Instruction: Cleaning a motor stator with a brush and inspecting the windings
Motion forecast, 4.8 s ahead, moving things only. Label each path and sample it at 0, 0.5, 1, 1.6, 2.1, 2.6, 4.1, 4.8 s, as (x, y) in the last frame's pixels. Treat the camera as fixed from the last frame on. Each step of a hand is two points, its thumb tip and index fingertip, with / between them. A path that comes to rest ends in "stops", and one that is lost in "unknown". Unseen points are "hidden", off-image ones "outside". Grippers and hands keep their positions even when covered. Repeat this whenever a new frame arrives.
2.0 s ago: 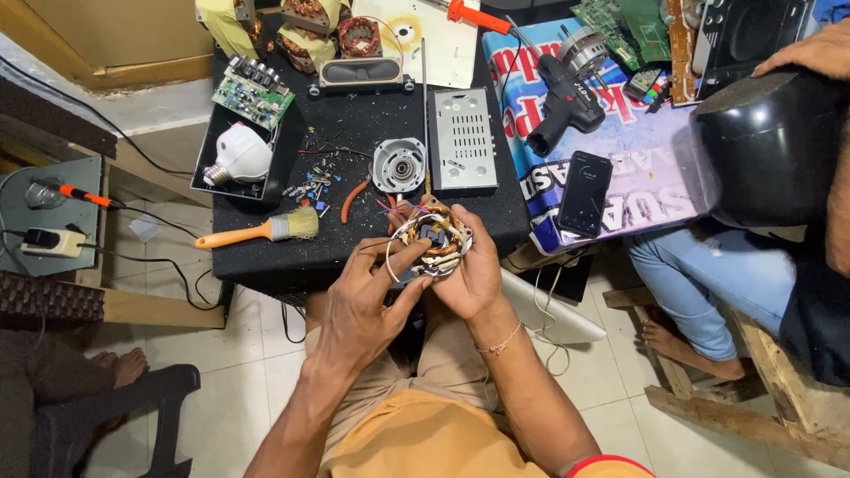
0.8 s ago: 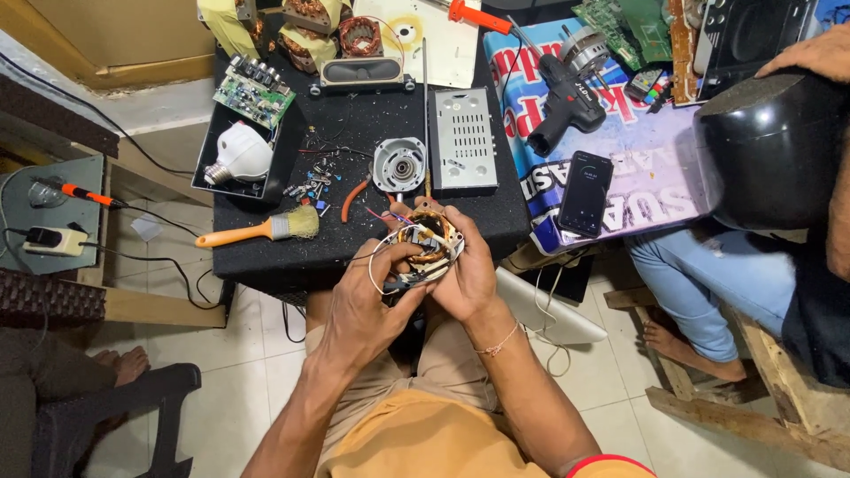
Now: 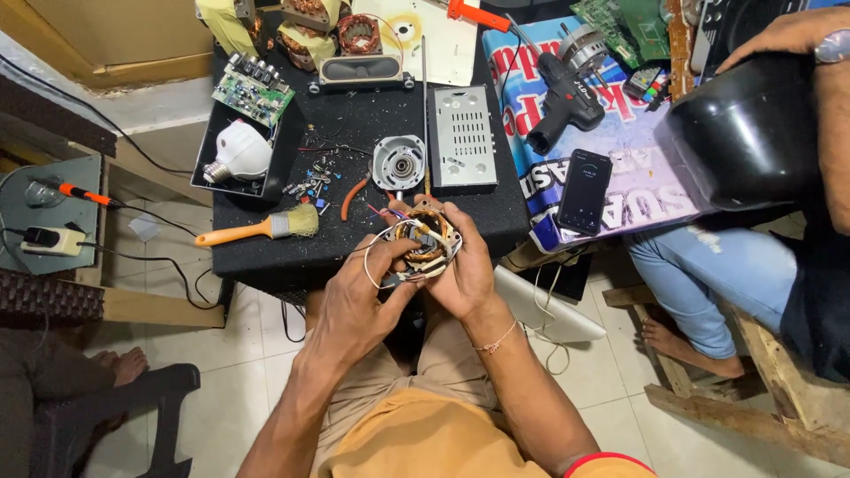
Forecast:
left hand: (416, 280)/(418, 244) (419, 280)/(419, 252) (422, 285)/(415, 259) (423, 282)/(414, 255) (424, 283)/(413, 260) (421, 282)/(408, 265) (422, 286)/(419, 259) (421, 283)/(415, 254)

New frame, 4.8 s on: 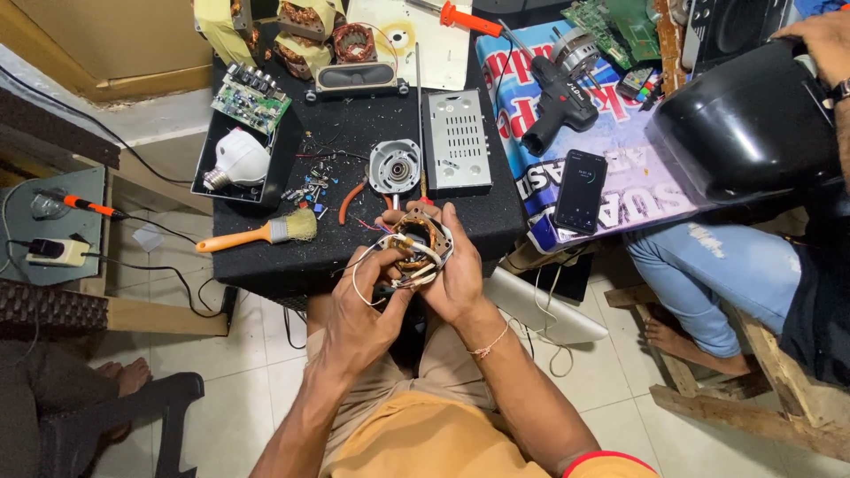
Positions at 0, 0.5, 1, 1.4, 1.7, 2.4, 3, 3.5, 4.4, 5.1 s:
motor stator with copper windings and loose wire leads: (414, 251) (407, 244) (406, 230) (402, 229) (400, 230) (403, 227) (444, 228) (419, 225) (396, 212) (395, 218)
left hand: (416, 283)/(410, 255) (402, 269)/(394, 243) (409, 261)/(389, 227) (399, 262)/(371, 223) (402, 268)/(372, 230) (366, 268)/(367, 237) (355, 223)/(361, 216) (361, 217)/(367, 214) (402, 236)/(393, 206) (406, 240)/(400, 228)
right hand: (453, 205)/(414, 204) (444, 206)/(400, 200) (441, 208)/(397, 187) (431, 215)/(394, 181) (432, 216)/(390, 187) (433, 192)/(384, 184) (466, 190)/(411, 187) (449, 182)/(392, 185) (429, 186)/(397, 189) (429, 190)/(391, 190)

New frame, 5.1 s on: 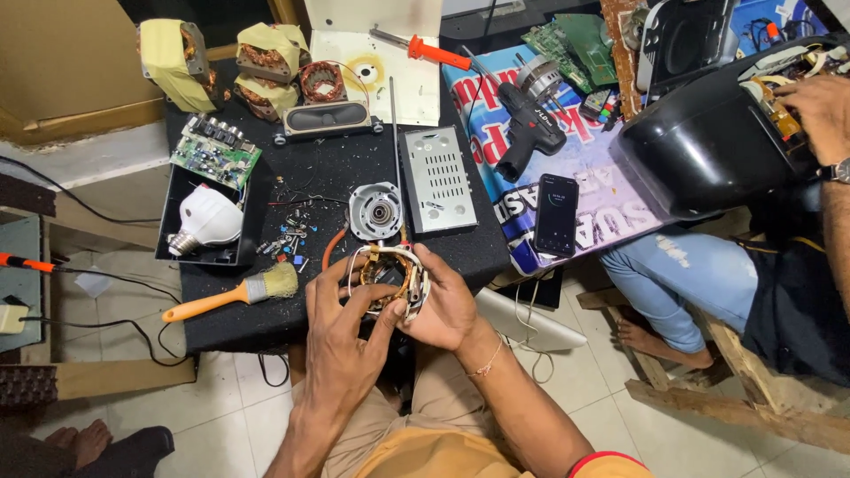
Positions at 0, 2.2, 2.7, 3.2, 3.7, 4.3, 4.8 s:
motor stator with copper windings and loose wire leads: (388, 281) (406, 284) (421, 278) (478, 289) (472, 269) (461, 270) (458, 268)
left hand: (402, 306)/(394, 292) (448, 435)/(436, 461) (294, 361)/(291, 349) (285, 282)/(273, 260) (297, 249)/(283, 238) (285, 241)/(287, 237) (284, 252)/(281, 241)
right hand: (420, 249)/(381, 252) (429, 246)/(370, 250) (439, 241)/(381, 247) (506, 254)/(448, 238) (500, 234)/(451, 225) (489, 233)/(437, 230) (486, 231)/(433, 233)

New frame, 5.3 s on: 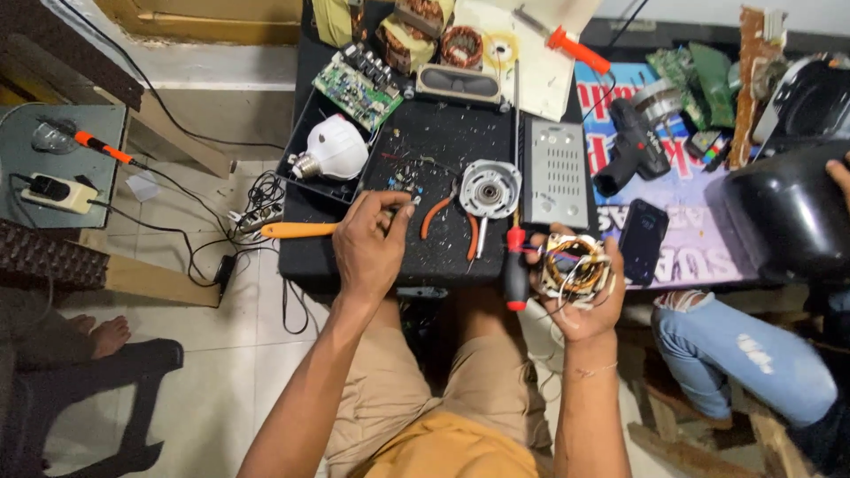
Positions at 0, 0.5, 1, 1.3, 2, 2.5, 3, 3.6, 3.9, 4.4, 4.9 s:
left hand: (409, 210)/(409, 199) (408, 203)/(408, 193) (405, 209)/(411, 199) (424, 214)/(424, 195) (418, 214)/(427, 192) (428, 212)/(427, 201) (426, 212)/(430, 186) (430, 200)/(422, 183) (427, 196)/(425, 193) (422, 188)/(420, 193) (434, 197)/(430, 188)

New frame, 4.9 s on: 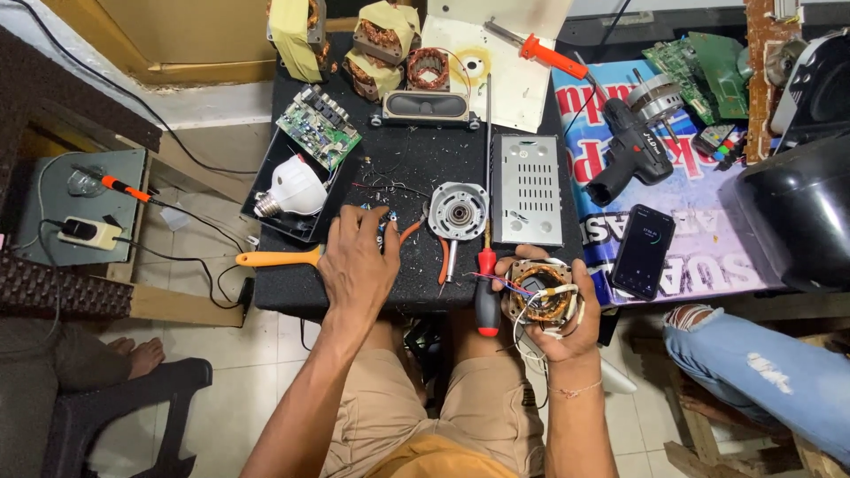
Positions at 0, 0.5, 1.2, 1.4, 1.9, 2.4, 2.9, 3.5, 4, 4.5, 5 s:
left hand: (390, 224)/(387, 214) (385, 223)/(377, 204) (388, 228)/(386, 223) (386, 224)/(375, 204) (385, 227)/(375, 204) (385, 226)/(381, 218) (383, 227)/(382, 223) (386, 224)/(372, 195) (392, 222)/(384, 208) (396, 221)/(386, 185) (396, 222)/(397, 185)

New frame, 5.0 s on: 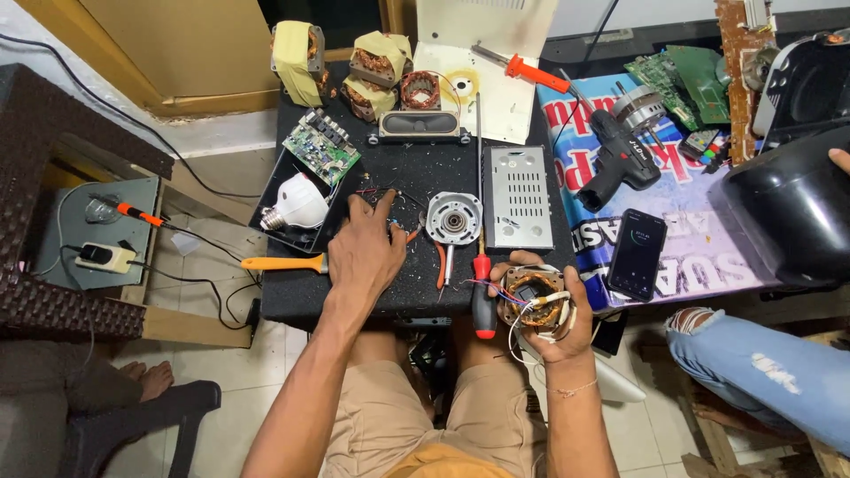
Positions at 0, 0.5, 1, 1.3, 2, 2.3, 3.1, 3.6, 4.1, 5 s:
motor stator with copper windings and loose wire leads: (534, 299) (535, 299) (534, 299) (532, 297) (535, 298) (536, 298) (555, 293) (548, 243) (531, 252) (527, 288)
left hand: (394, 231)/(393, 196) (393, 230)/(394, 200) (392, 230)/(385, 218) (391, 231)/(384, 235) (390, 232)/(387, 231) (381, 232)/(385, 223) (386, 232)/(380, 229) (392, 234)/(385, 234) (395, 233)/(385, 225) (436, 229)/(412, 205)
right hand: (572, 267)/(515, 255) (571, 265)/(514, 253) (570, 266)/(515, 255) (571, 264)/(514, 253) (571, 264)/(515, 253) (573, 265)/(516, 253) (593, 286)/(543, 245) (560, 248)/(546, 192) (571, 246)/(532, 212) (573, 278)/(523, 247)

